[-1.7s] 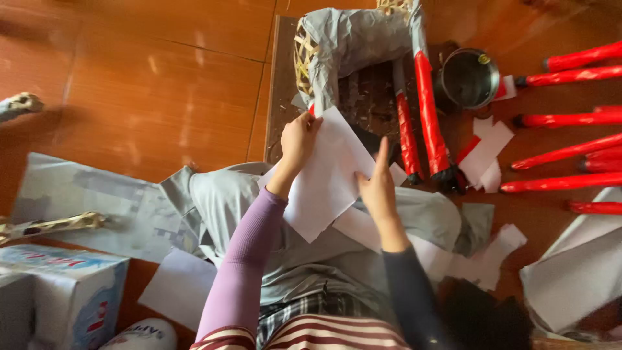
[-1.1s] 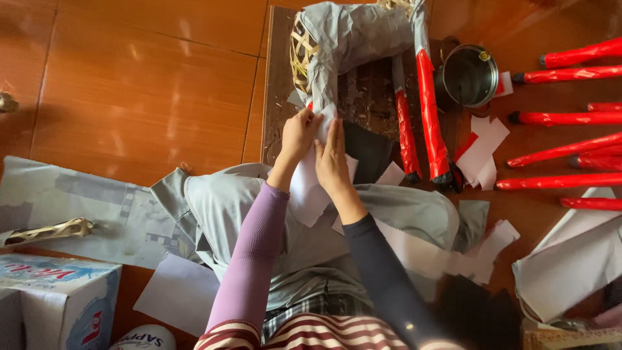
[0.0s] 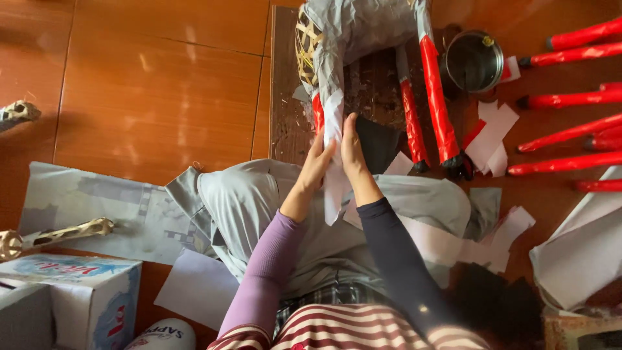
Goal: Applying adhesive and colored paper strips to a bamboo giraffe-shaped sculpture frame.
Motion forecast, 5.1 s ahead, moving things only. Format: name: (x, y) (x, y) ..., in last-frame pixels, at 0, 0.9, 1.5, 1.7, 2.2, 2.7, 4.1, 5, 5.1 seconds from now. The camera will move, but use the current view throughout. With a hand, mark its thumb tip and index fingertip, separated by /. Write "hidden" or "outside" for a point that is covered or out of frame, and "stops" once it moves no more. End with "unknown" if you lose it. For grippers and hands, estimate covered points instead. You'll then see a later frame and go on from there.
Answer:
bamboo giraffe sculpture: (363, 35) (368, 51) (346, 58) (338, 62) (338, 58) (336, 59) (327, 67) (330, 66) (332, 65)
white paper sheet: (333, 156) (333, 154) (329, 146) (327, 146) (330, 147) (324, 145) (324, 143) (326, 130) (326, 129)
left hand: (333, 141)/(329, 123) (335, 142)/(336, 137) (342, 149)/(338, 142) (341, 148)/(338, 146) (339, 152)/(339, 145) (336, 150)/(335, 148) (331, 148)/(329, 142) (324, 141)/(328, 145) (319, 138)/(330, 142)
right hand: (353, 117)/(333, 113) (343, 171)/(346, 165) (335, 189)/(333, 172) (332, 192)/(329, 174) (362, 140)/(358, 134) (318, 178)/(316, 177) (329, 176)/(328, 166) (322, 164)/(333, 158) (322, 158)/(336, 155)

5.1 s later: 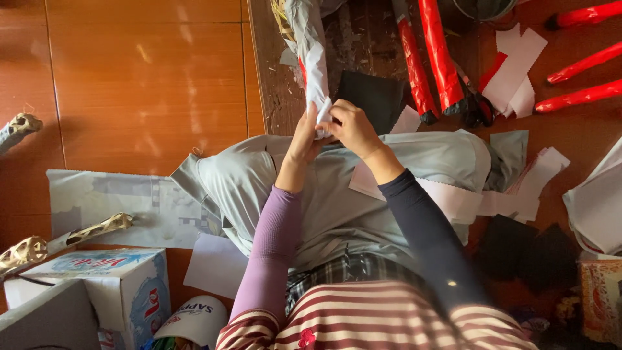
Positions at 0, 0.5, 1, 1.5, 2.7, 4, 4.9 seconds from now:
bamboo giraffe sculpture: (313, 16) (316, 13) (313, 20) (314, 23) outside (315, 11) (314, 15)
black paper square: (373, 99) (373, 99) (373, 99) (373, 99) (358, 97) (338, 138) (332, 113)
left hand: (313, 104)/(328, 105) (318, 113)/(334, 101) (328, 109)/(335, 108) (324, 110)/(330, 102) (294, 98)/(323, 112) (297, 127)/(307, 127) (326, 133)/(328, 123)
right hand: (318, 125)/(332, 119) (307, 106)/(330, 91) (329, 105)/(342, 71) (317, 141)/(333, 88) (372, 95)/(378, 67) (352, 132)/(352, 122) (335, 111)/(338, 104)

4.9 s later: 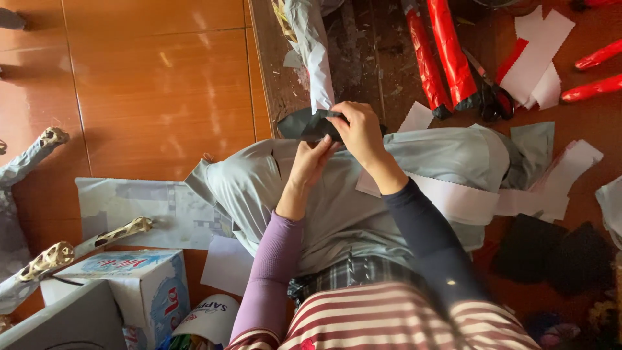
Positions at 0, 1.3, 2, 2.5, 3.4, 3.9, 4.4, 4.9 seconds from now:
bamboo giraffe sculpture: (311, 17) (312, 22) (314, 21) (312, 24) (306, 28) (308, 39) outside outside
black paper square: (316, 126) (346, 134) (342, 130) (337, 128) (330, 132) (327, 129) (322, 140) (325, 130)
red paper strip with white back: (442, 198) (442, 198) (442, 198) (442, 198) (442, 198) (426, 193) (433, 149) outside
left hand: (327, 137)/(331, 126) (337, 119)/(323, 96) (338, 119)/(328, 98) (340, 121)/(331, 101) (334, 118)/(333, 107) (330, 107)/(329, 109) (324, 118)/(331, 120) (328, 110)/(334, 117)
right hand: (332, 116)/(335, 109) (339, 103)/(347, 74) (340, 128)/(348, 133) (343, 126)/(348, 109) (332, 119)/(333, 114) (388, 184)/(381, 151) (410, 137)/(405, 129) outside

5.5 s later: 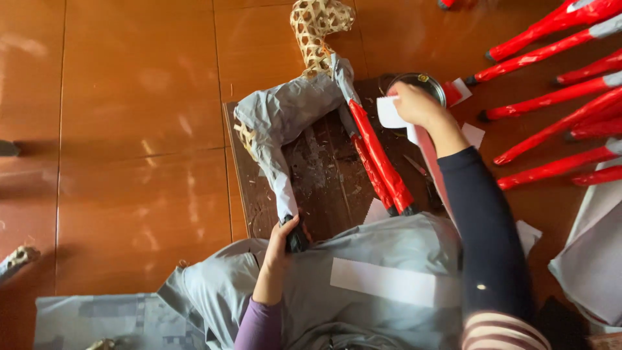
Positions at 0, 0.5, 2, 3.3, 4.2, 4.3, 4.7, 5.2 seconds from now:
bamboo giraffe sculpture: (294, 109) (297, 120) (293, 136) (285, 144) (286, 151) (287, 153) (287, 150) (292, 140)
black paper square: (295, 235) (306, 238) (317, 246) (297, 259) (296, 277) stops
red paper strip with white back: (424, 146) (347, 210) (322, 228) (340, 216) (343, 204) (345, 203) (342, 204) (225, 197)
left hand: (296, 217)/(301, 215) (304, 217)/(310, 220) (289, 230)/(292, 229) (311, 234)/(302, 219) (280, 231)/(308, 221) (281, 232)/(308, 222) (278, 240)/(265, 223) (289, 189)/(283, 175)
right hand: (397, 99)/(393, 93) (315, 183)/(309, 171) (329, 226)/(330, 215) (389, 204)/(363, 210) (291, 233)/(316, 199) (290, 233)/(292, 209) (293, 232)/(290, 225) (287, 243)/(294, 219)

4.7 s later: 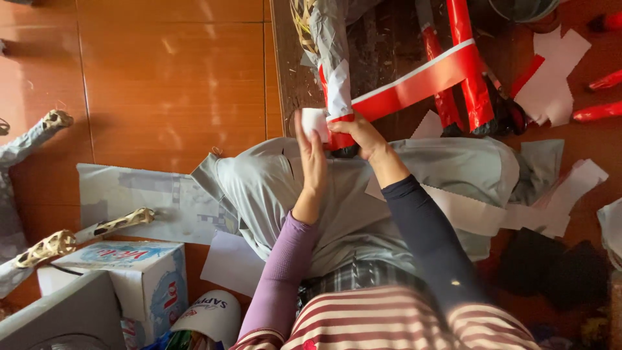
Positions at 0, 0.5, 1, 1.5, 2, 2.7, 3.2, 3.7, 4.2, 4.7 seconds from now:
bamboo giraffe sculpture: (340, 17) (350, 3) (338, 17) (349, 21) (350, 16) (358, 12) (348, 16) (341, 19) (344, 24) (340, 21)
red paper strip with white back: (413, 86) (266, 49) (383, 106) (367, 119) (322, 125) (288, 129) (260, 109) (406, 87) (378, 113) (324, 136)
left hand: (315, 130)/(301, 111) (336, 71)/(333, 48) (343, 130)/(335, 116) (354, 140)/(330, 115) (343, 139)/(298, 107) (281, 147)/(277, 152) (259, 107)/(236, 99) (352, 129)/(337, 90) (334, 145)/(309, 116) (339, 146)/(305, 112)
right hand: (332, 125)/(328, 117) (323, 137)/(335, 110) (358, 118)/(352, 114) (347, 125)/(339, 129) (340, 104)/(328, 116) (335, 107)/(317, 103) (319, 118)/(312, 110) (355, 125)/(342, 115) (345, 133)/(335, 138) (317, 110)/(305, 109)

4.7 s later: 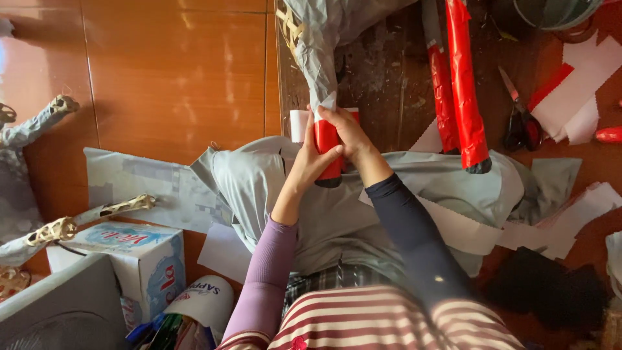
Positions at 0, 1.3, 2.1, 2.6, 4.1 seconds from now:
bamboo giraffe sculpture: (350, 17) outside outside outside outside
red paper strip with white back: (328, 136) (328, 105) (308, 134) (310, 130) (317, 128)
left hand: (342, 148)/(311, 110) (327, 113)/(288, 85) (286, 98)/(251, 77) (293, 82)/(273, 55) (285, 84)/(292, 67)
right hand: (322, 110)/(311, 108) (343, 104)/(335, 104) (319, 82)/(297, 95) (312, 122)/(308, 135) (477, 80)/(466, 75)

